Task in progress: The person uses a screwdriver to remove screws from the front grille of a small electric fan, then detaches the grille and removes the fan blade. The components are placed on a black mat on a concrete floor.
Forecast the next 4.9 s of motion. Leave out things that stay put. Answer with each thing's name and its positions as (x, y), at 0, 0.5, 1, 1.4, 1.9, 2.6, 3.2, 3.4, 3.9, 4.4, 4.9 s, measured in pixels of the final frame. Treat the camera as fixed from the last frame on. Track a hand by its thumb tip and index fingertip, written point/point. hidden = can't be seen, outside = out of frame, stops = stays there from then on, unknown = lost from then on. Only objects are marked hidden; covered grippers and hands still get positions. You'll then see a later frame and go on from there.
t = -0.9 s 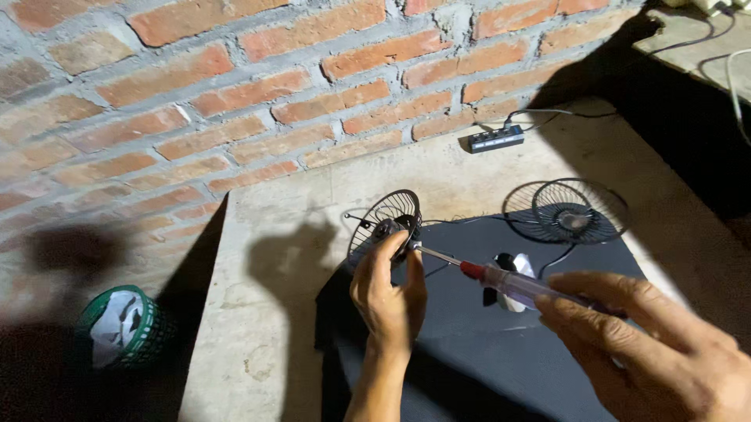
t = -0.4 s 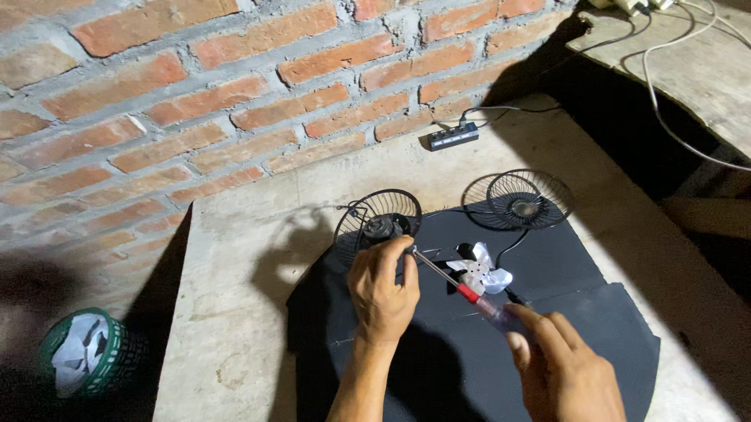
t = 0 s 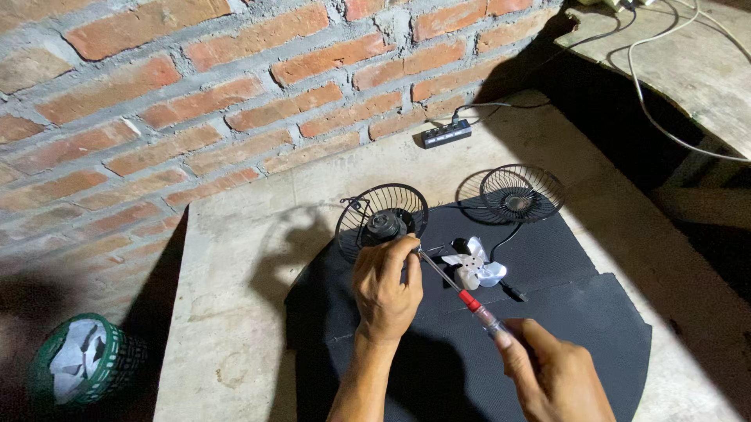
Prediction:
screwdriver with clear and red handle: (481, 314) (494, 300) (496, 302) (494, 309) (486, 308) (453, 287) (443, 307) (425, 320) (421, 312) stops
black fan body with rear grille and wire stand: (383, 224) (387, 223) (393, 227) (393, 226) (389, 228) (372, 225) (360, 236) (351, 228) (353, 225) (363, 227) (362, 248)
left hand: (413, 248)/(413, 238) (417, 248)/(419, 240) (424, 251)/(424, 242) (421, 252)/(424, 244) (417, 252)/(417, 246) (395, 247)/(395, 236) (369, 240)/(357, 224) (347, 236)/(332, 221) (320, 235)/(311, 222) (322, 237)/(322, 221) (303, 230)/(334, 218)
right hand: (504, 340)/(506, 339) (508, 328)/(526, 314) (503, 327)/(531, 315) (496, 329)/(523, 318) (481, 326)/(511, 314) (451, 302)/(467, 290) (441, 324)/(456, 309) (430, 332)/(439, 313) (423, 243)/(412, 257) (422, 233)/(409, 219) (407, 237)/(404, 218)

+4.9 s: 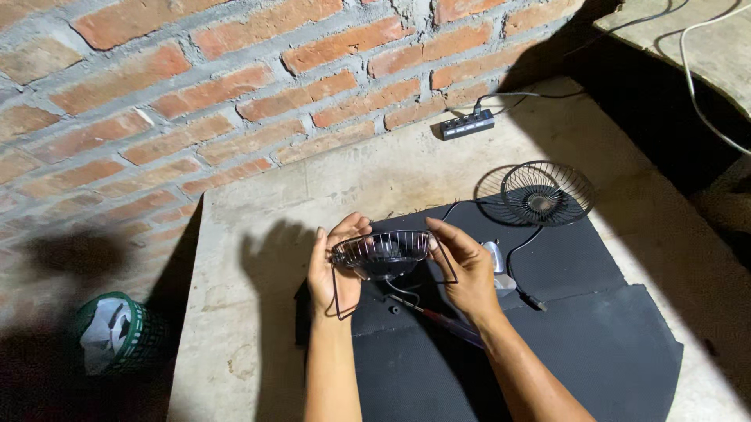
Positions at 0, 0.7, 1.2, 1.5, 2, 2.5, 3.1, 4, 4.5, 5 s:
black fan body with rear grille and wire stand: (381, 253) (385, 265) (350, 231) (373, 245) (376, 244) (378, 235) (378, 233) (376, 223) (373, 232) (375, 236)
small black washer: (394, 311) hidden hidden hidden (411, 250) (385, 230) (381, 232) hidden hidden hidden
left hand: (320, 233)/(353, 220) (395, 260)/(389, 253) (327, 228)/(326, 229) (359, 239)/(355, 220) (362, 237)/(364, 216) (361, 243)/(366, 220) (363, 245)/(368, 221) (367, 241)/(370, 207) (376, 233)/(371, 219) (374, 235)/(371, 224)
right hand: (430, 243)/(428, 222) (417, 262)/(416, 241) (391, 321)/(389, 297) (395, 322)/(399, 312) (409, 263)/(404, 240) (388, 241)/(388, 222) (390, 241)/(383, 225) (383, 241)/(382, 210) (390, 237)/(385, 218) (390, 238)/(390, 222)

